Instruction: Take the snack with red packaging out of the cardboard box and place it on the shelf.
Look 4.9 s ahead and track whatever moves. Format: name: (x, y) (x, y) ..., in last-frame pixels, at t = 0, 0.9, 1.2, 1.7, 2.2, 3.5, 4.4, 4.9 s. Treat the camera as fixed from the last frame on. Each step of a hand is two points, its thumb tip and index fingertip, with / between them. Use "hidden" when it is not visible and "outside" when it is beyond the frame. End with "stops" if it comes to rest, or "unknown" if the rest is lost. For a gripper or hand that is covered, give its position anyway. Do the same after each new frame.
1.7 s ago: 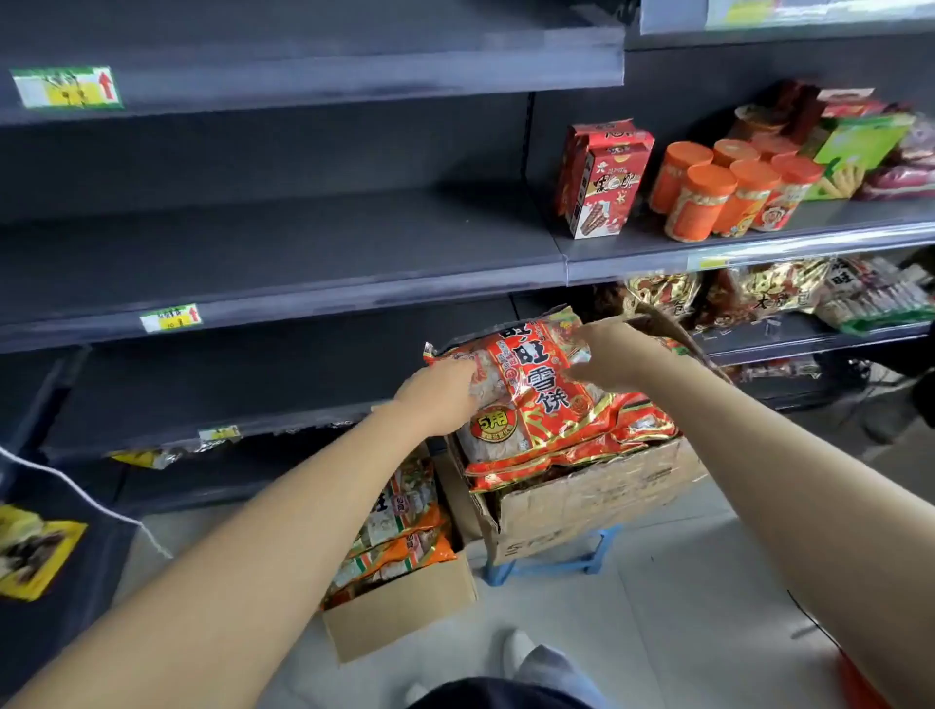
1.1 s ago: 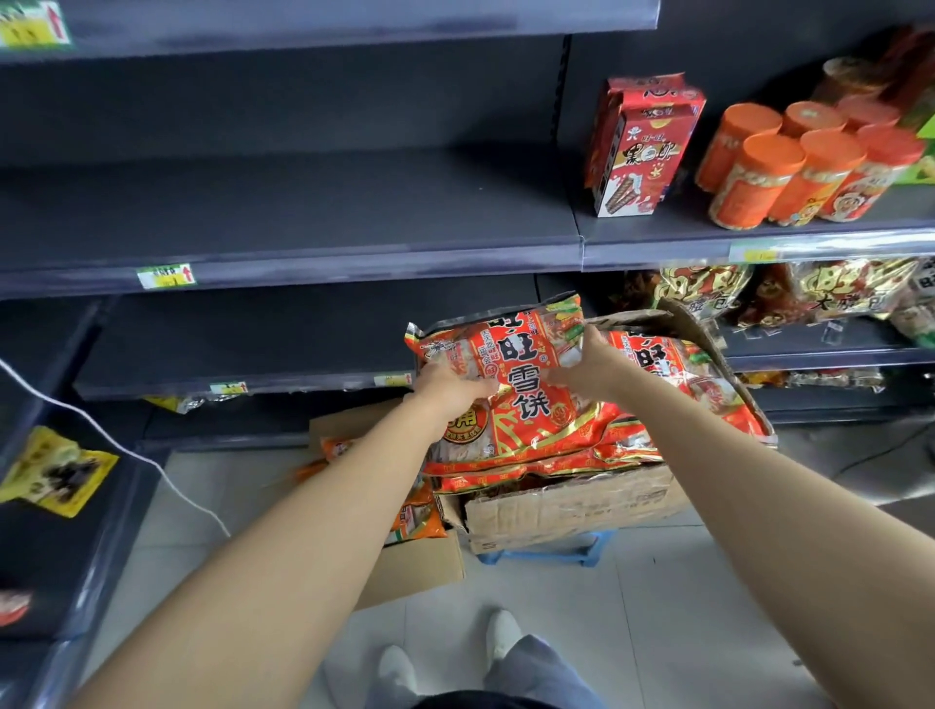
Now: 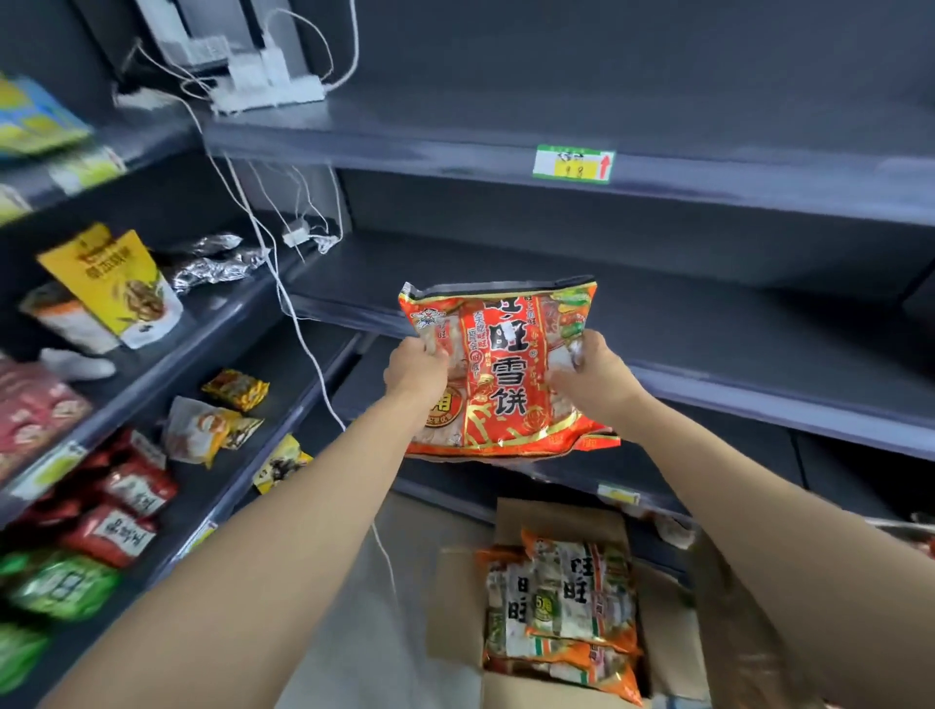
red rice cracker bag: (504, 373) (416, 283) (414, 254) (419, 217) (428, 220) hidden hidden (405, 222)
red rice cracker bag: (871, 638) (871, 638) (871, 638) (871, 638) (871, 638) (871, 638) (866, 626) (772, 455)
left hand: (438, 345)/(431, 347) (341, 260)/(347, 252) (344, 231)/(347, 226) (363, 214)/(362, 204) (370, 223)/(370, 202) (795, 479)/(816, 489) (855, 577)/(804, 504) unknown
right hand: (551, 368)/(570, 338) (444, 265)/(449, 263) (428, 243)/(433, 244) (426, 226)/(430, 223) (430, 228)/(432, 223) (907, 532)/(913, 517) outside (868, 456)/(877, 459)

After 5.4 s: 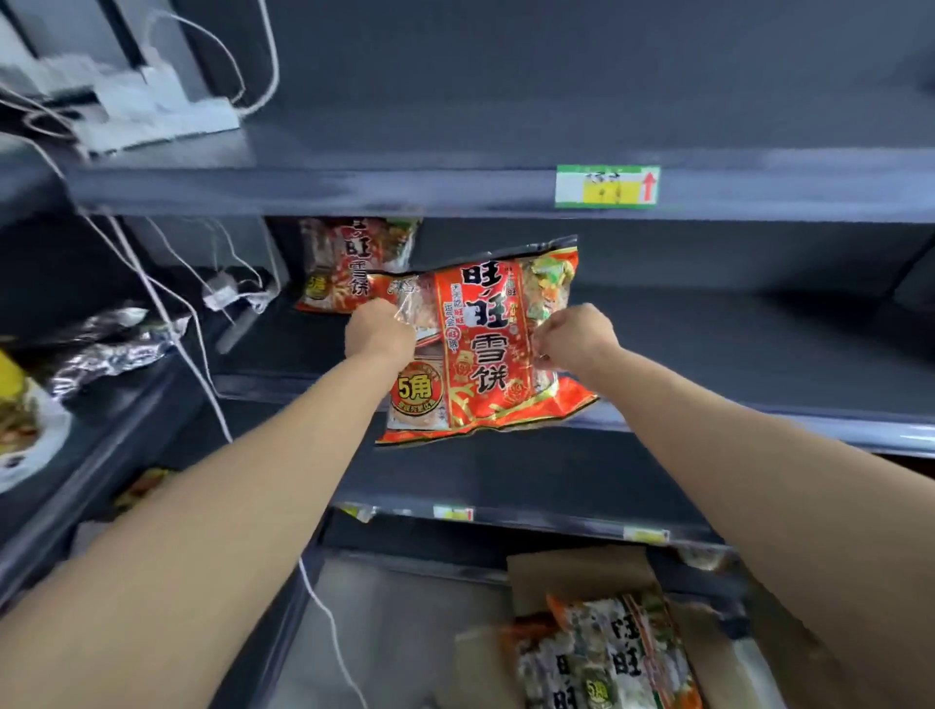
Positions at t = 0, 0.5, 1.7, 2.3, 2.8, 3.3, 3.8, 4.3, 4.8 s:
red rice cracker bag: (485, 344) (341, 291) (343, 282) stops
red rice cracker bag: outside outside outside outside outside outside outside (671, 341) (510, 289)
left hand: (395, 334)/(397, 322) (291, 297)/(289, 275) (436, 327)/(454, 318) outside outside outside outside (581, 353)/(590, 341) (447, 281)/(446, 278)
right hand: (530, 330)/(526, 336) (387, 313)/(376, 320) (507, 334)/(505, 333) outside outside outside outside (755, 363)/(750, 358) (582, 291)/(574, 287)

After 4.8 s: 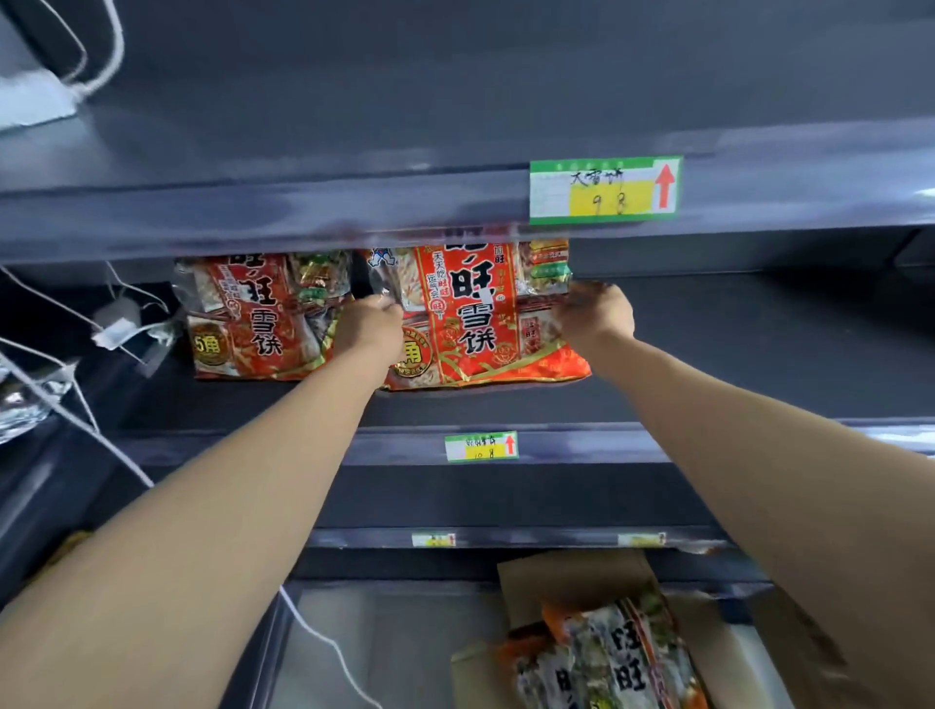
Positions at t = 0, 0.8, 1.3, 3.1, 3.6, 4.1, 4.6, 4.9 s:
red rice cracker bag: (475, 310) (453, 268) (457, 276) hidden hidden (577, 305) hidden hidden
red rice cracker bag: hidden hidden hidden outside outside (746, 377) (490, 312) (476, 306)
left hand: (394, 305)/(394, 298) (411, 292)/(396, 264) (457, 321)/(463, 303) outside outside (732, 444)/(667, 414) (434, 335)/(393, 311) (416, 335)/(389, 303)
right hand: (564, 304)/(553, 297) (530, 290)/(525, 281) (532, 325)/(517, 308) outside outside outside/(912, 381) (581, 314)/(570, 318) (508, 312)/(527, 301)

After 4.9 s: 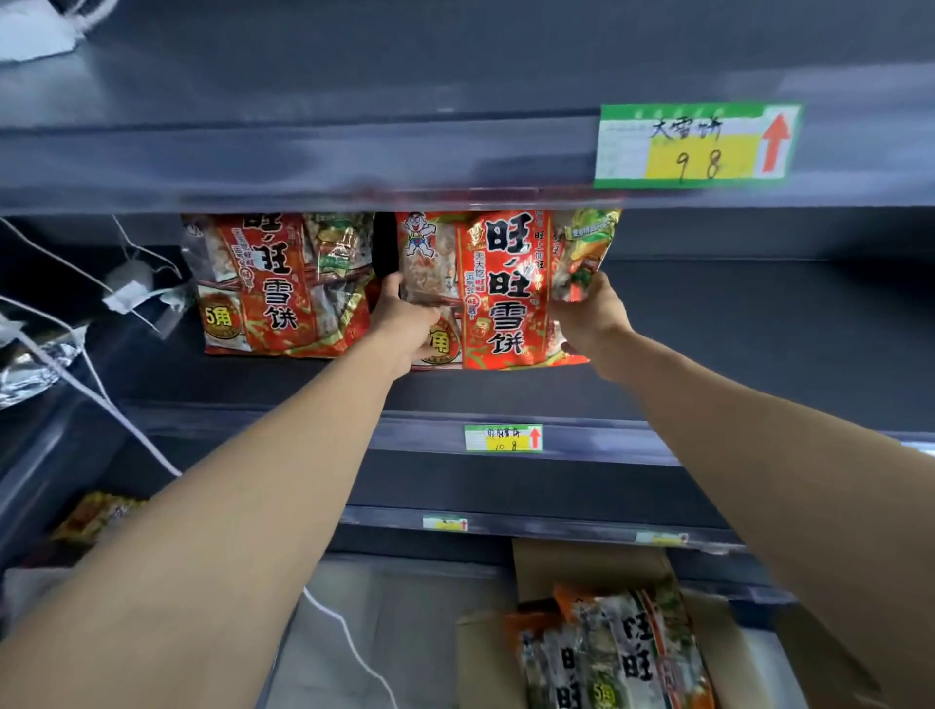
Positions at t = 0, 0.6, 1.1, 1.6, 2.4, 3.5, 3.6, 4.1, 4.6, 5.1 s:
red rice cracker bag: (504, 285) (496, 267) (487, 252) stops
red rice cracker bag: outside outside outside outside outside outside outside (776, 278) (725, 225) (709, 212)
left hand: (439, 314)/(411, 277) (439, 308)/(400, 252) (657, 393)/(675, 375) outside outside outside outside (718, 298)/(657, 278) (677, 244)/(651, 218) (662, 252)/(635, 208)
right hand: (543, 294)/(564, 282) (532, 314)/(569, 261) (754, 398)/(729, 401) outside outside outside outside (873, 324)/(904, 292) (796, 265)/(815, 237) (754, 271)/(791, 213)

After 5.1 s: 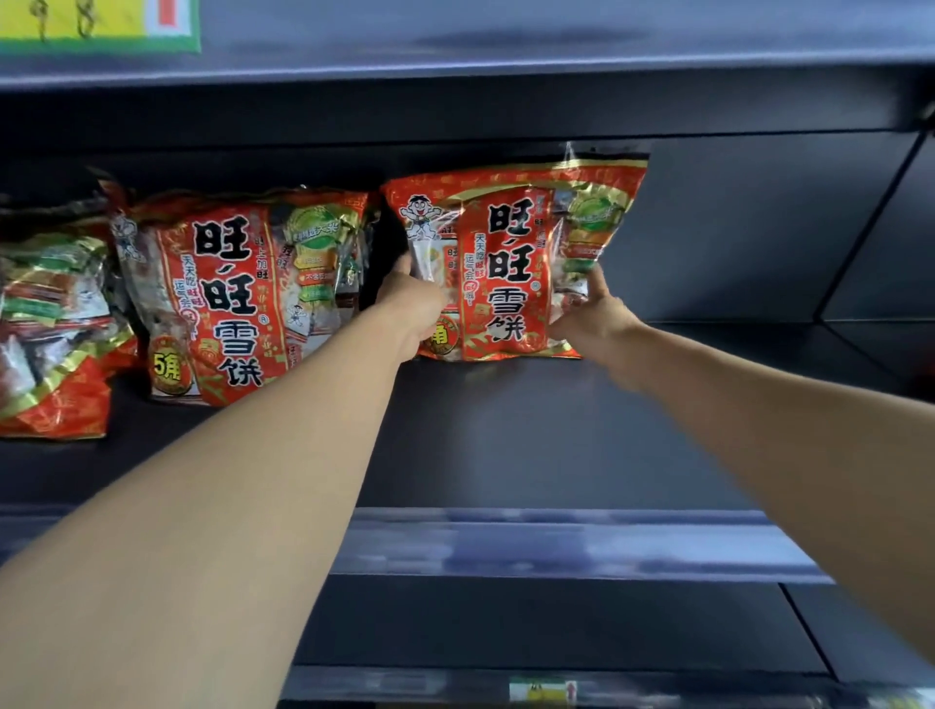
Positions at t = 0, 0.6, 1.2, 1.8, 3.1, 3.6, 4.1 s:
red rice cracker bag: outside outside outside outside outside (628, 366) (496, 325)
left hand: (450, 299)/(424, 255) (643, 512)/(671, 483) outside outside outside (511, 376)/(563, 321) (440, 331)/(412, 284)
right hand: (548, 316)/(585, 258) (844, 525)/(783, 487) outside outside outside (827, 355)/(791, 331) (605, 313)/(585, 300)

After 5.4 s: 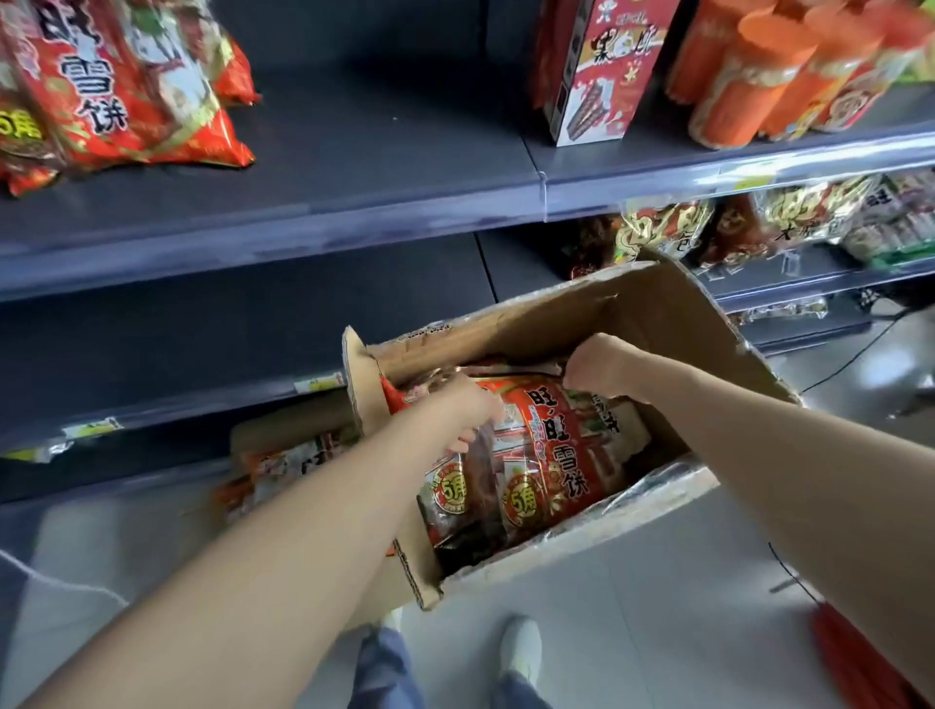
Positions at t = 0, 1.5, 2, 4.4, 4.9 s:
red rice cracker bag: (548, 446) (407, 46) (353, 9) (362, 105) (362, 105)
red rice cracker bag: (453, 490) (453, 490) hidden (487, 441) (541, 398)
left hand: (501, 415)/(482, 411) (301, 36)/(313, 23) (297, 52)/outside (435, 415)/(414, 417) (456, 359)/(431, 349)
right hand: (573, 381)/(568, 378) (484, 72)/(501, 49) (396, 8)/outside (533, 422)/(522, 421) (585, 381)/(587, 374)

